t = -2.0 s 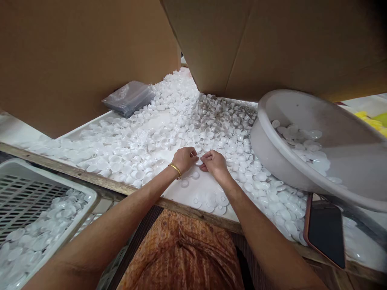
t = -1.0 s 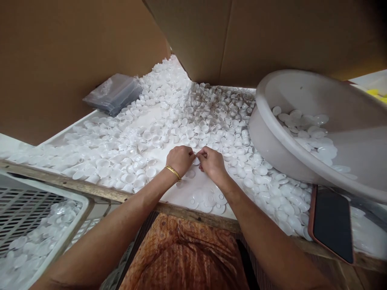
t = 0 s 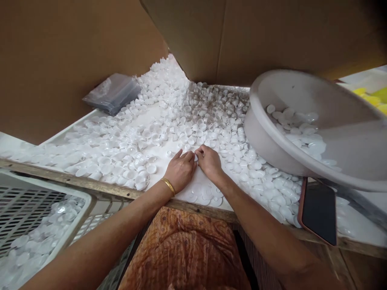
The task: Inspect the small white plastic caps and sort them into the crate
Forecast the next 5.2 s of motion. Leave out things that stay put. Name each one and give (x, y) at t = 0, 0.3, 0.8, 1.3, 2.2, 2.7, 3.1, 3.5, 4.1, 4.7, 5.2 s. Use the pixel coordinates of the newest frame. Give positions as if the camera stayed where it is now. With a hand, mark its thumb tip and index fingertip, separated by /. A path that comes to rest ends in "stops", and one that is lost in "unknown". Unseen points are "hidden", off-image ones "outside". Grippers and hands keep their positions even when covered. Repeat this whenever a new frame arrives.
small white plastic cap: hidden hidden hidden hidden hidden (188, 167) (184, 174) (181, 173) (185, 172) (184, 173) hidden
left hand: (197, 162)/(198, 157) (206, 185)/(205, 180) (189, 172)/(190, 172) (188, 176)/(192, 171) (187, 176)/(193, 166) (190, 191)/(190, 187) (180, 175)/(179, 177) (181, 166)/(179, 169) (181, 180)/(183, 180) (181, 182)/(185, 181) (176, 185)/(186, 177)
right hand: (198, 150)/(196, 152) (217, 171)/(217, 173) (204, 173)/(203, 167) (193, 172)/(191, 166) (200, 174)/(195, 162) (204, 192)/(202, 187) (186, 178)/(185, 173) (189, 175)/(187, 169) (190, 174)/(187, 170) (189, 176)/(183, 168) (190, 183)/(180, 171)

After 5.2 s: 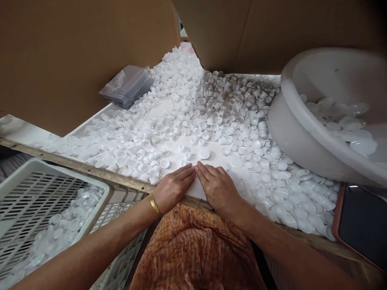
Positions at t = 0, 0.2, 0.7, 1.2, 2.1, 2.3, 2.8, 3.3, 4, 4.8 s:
small white plastic cap: hidden hidden hidden hidden (179, 167) (181, 167) (192, 181) stops
left hand: (190, 182)/(200, 175) (193, 184)/(200, 177) (212, 166)/(217, 155) (213, 188)/(215, 184) (183, 164)/(183, 163) (182, 163)/(182, 162) (227, 196)/(219, 190) (189, 159)/(191, 161) (186, 161)/(186, 163) (184, 161)/(187, 152)
right hand: (204, 181)/(194, 168) (204, 183)/(194, 170) (229, 171)/(225, 158) (223, 169)/(218, 161) (187, 173)/(183, 166) (184, 173)/(181, 168) (236, 176)/(231, 175) (209, 160)/(205, 156) (189, 162)/(187, 154) (187, 167)/(185, 151)

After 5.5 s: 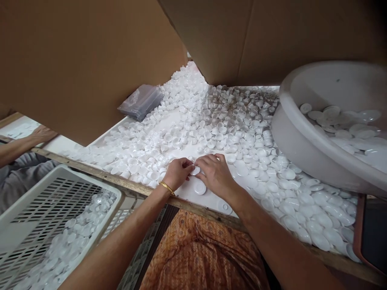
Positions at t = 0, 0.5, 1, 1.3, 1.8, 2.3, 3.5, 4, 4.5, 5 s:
left hand: (193, 167)/(194, 168) (195, 167)/(192, 171) (209, 178)/(208, 173) (226, 207)/(225, 202) (188, 161)/(190, 164) (190, 164)/(193, 164) (193, 170)/(196, 166) (239, 207)/(237, 201) (192, 149)/(193, 151) (195, 156)/(195, 156)
right hand: (197, 172)/(196, 167) (200, 178)/(195, 171) (229, 165)/(223, 155) (221, 167)/(215, 161) (193, 160)/(194, 163) (194, 161)/(197, 162) (211, 166)/(200, 155) (230, 163)/(223, 156) (198, 152)/(199, 150) (194, 153)/(198, 152)

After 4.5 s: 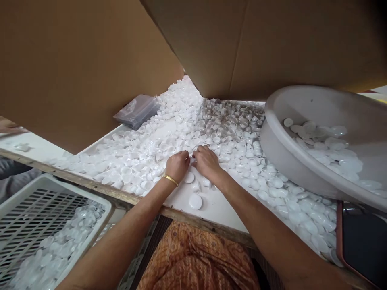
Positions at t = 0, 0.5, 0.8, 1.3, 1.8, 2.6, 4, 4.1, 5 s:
left hand: (187, 158)/(188, 160) (190, 165)/(190, 166) (191, 164)/(191, 165) (190, 165)/(193, 164) (188, 168)/(193, 165) (244, 208)/(241, 209) (184, 159)/(185, 160) (187, 159)/(188, 160) (193, 161)/(190, 161)
right hand: (193, 161)/(194, 159) (189, 163)/(193, 161) (190, 161)/(194, 161) (194, 161)/(191, 162) (196, 164)/(191, 165) (238, 174)/(233, 171) (196, 156)/(193, 159) (196, 157)/(193, 160) (195, 161)/(194, 164)

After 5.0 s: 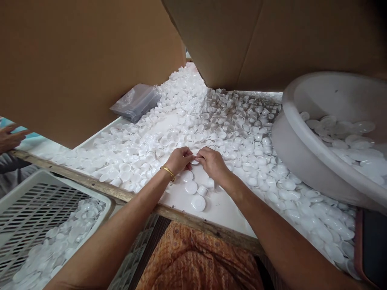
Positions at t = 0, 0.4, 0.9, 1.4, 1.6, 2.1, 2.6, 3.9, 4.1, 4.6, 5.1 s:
small white plastic cap: (195, 161) (197, 163) (197, 164) (194, 161) (191, 160) (201, 167) (211, 174) stops
small white plastic cap: hidden hidden hidden hidden hidden hidden hidden (241, 180) (208, 164) (205, 164) (204, 163)
left hand: (196, 158)/(193, 158) (198, 160)/(194, 160) (197, 161)/(194, 161) (193, 158)/(191, 159) (190, 158)/(188, 161) (202, 139)/(207, 129) (202, 139)/(209, 126) (199, 164)/(203, 162) (192, 159)/(196, 159) (203, 163)/(202, 160) (203, 165)/(199, 163)
right hand: (198, 158)/(197, 162) (199, 159)/(198, 160) (199, 160)/(198, 163) (200, 160)/(196, 155) (203, 159)/(199, 153) (207, 158)/(206, 158) (223, 144)/(220, 145) (242, 178)/(241, 175) (212, 162)/(210, 158) (205, 161)/(205, 158) (206, 163)/(205, 161)

